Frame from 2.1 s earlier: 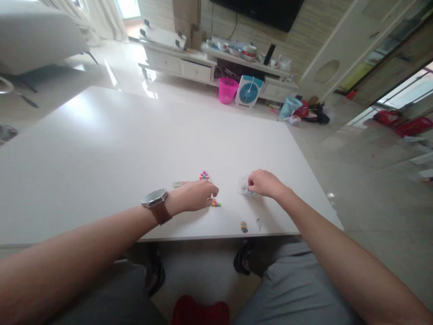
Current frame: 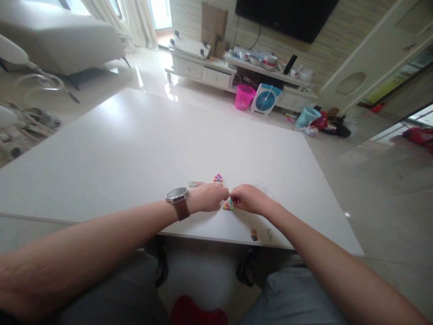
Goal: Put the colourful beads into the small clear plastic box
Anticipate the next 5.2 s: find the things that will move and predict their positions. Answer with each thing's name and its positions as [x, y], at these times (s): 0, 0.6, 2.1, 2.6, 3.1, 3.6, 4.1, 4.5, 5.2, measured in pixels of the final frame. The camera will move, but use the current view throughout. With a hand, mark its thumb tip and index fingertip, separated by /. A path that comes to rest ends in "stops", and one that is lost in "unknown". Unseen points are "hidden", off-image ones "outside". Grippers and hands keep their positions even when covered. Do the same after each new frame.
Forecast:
blue bead: hidden hidden hidden [262, 198] [246, 196] [236, 197] [232, 198] [229, 200] [229, 200]
right hand: [238, 202]/[238, 205] [238, 203]/[230, 205] [268, 189]/[266, 192] [266, 199]/[262, 200] [252, 197]/[249, 201] [241, 194]/[237, 196] [236, 197]/[236, 200] [235, 199]/[231, 203] [235, 199]/[228, 204]

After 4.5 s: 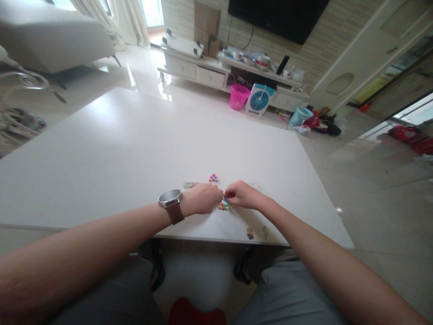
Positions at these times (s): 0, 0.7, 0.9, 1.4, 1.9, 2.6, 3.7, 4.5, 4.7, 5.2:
small clear plastic box: [256, 188] [256, 188] [256, 188] [256, 188] [253, 191] [255, 192] [272, 186] stops
left hand: [209, 202]/[214, 206] [209, 202]/[215, 206] [209, 202]/[214, 206] [208, 204]/[215, 206] [209, 204]/[214, 207] [209, 205]/[215, 208] [216, 264]/[214, 268] [217, 281]/[213, 283] [216, 277]/[213, 280] [216, 276]/[212, 278]
right hand: [231, 199]/[227, 202] [231, 199]/[224, 204] [232, 200]/[224, 204] [250, 174]/[246, 174] [254, 201]/[247, 181] [258, 202]/[248, 186] [277, 195]/[265, 179] [273, 195]/[263, 182] stops

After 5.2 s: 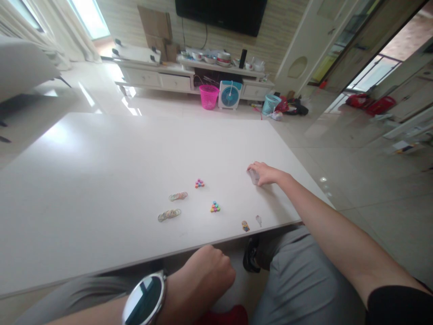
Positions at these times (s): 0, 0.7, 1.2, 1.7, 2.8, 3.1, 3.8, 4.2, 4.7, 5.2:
small clear plastic box: [254, 176] [254, 177] [254, 176] [253, 177] [236, 195] [237, 193] [237, 193] [236, 196] [233, 198] [232, 198]
left hand: [221, 276]/[218, 280] [221, 276]/[216, 283] [219, 276]/[215, 283] [218, 272]/[215, 281] [238, 206]/[236, 185] [237, 206]/[235, 183] [240, 209]/[238, 185] [238, 209]/[235, 188] [236, 208]/[234, 189] [235, 206]/[233, 188]
right hand: [259, 184]/[248, 173] [259, 185]/[247, 171] [259, 184]/[248, 172] [258, 185]/[248, 173] [235, 215]/[231, 170] [237, 212]/[234, 169] [236, 214]/[234, 172] [234, 215]/[230, 173] [232, 216]/[227, 174] [233, 214]/[226, 175]

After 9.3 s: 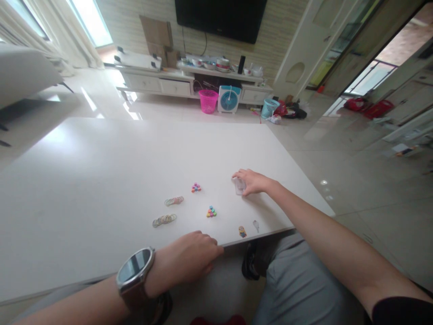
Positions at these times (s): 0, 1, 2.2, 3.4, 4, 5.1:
small clear plastic box: [239, 185] [239, 185] [239, 185] [237, 186] [228, 193] [226, 196]
right hand: [244, 194]/[233, 180] [243, 194]/[234, 181] [244, 195]/[234, 181] [242, 194]/[233, 181] [235, 201]/[222, 189] [233, 203]/[219, 191]

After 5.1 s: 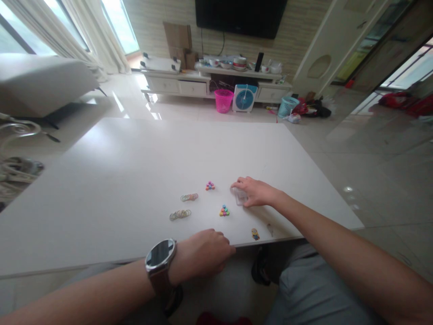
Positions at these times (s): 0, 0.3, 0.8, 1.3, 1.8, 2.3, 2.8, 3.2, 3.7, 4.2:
blue bead: [224, 207] [224, 207] [224, 207] [224, 207] [224, 207] [229, 200] [234, 193] [238, 188] [236, 190] [235, 192]
right hand: [246, 204]/[232, 191] [245, 204]/[232, 191] [245, 204]/[233, 192] [244, 210]/[232, 197] [226, 208]/[229, 208] [223, 207]/[228, 207] [225, 205]/[230, 206] [240, 187]/[239, 190] [238, 192]/[237, 192] [239, 191]/[235, 188]

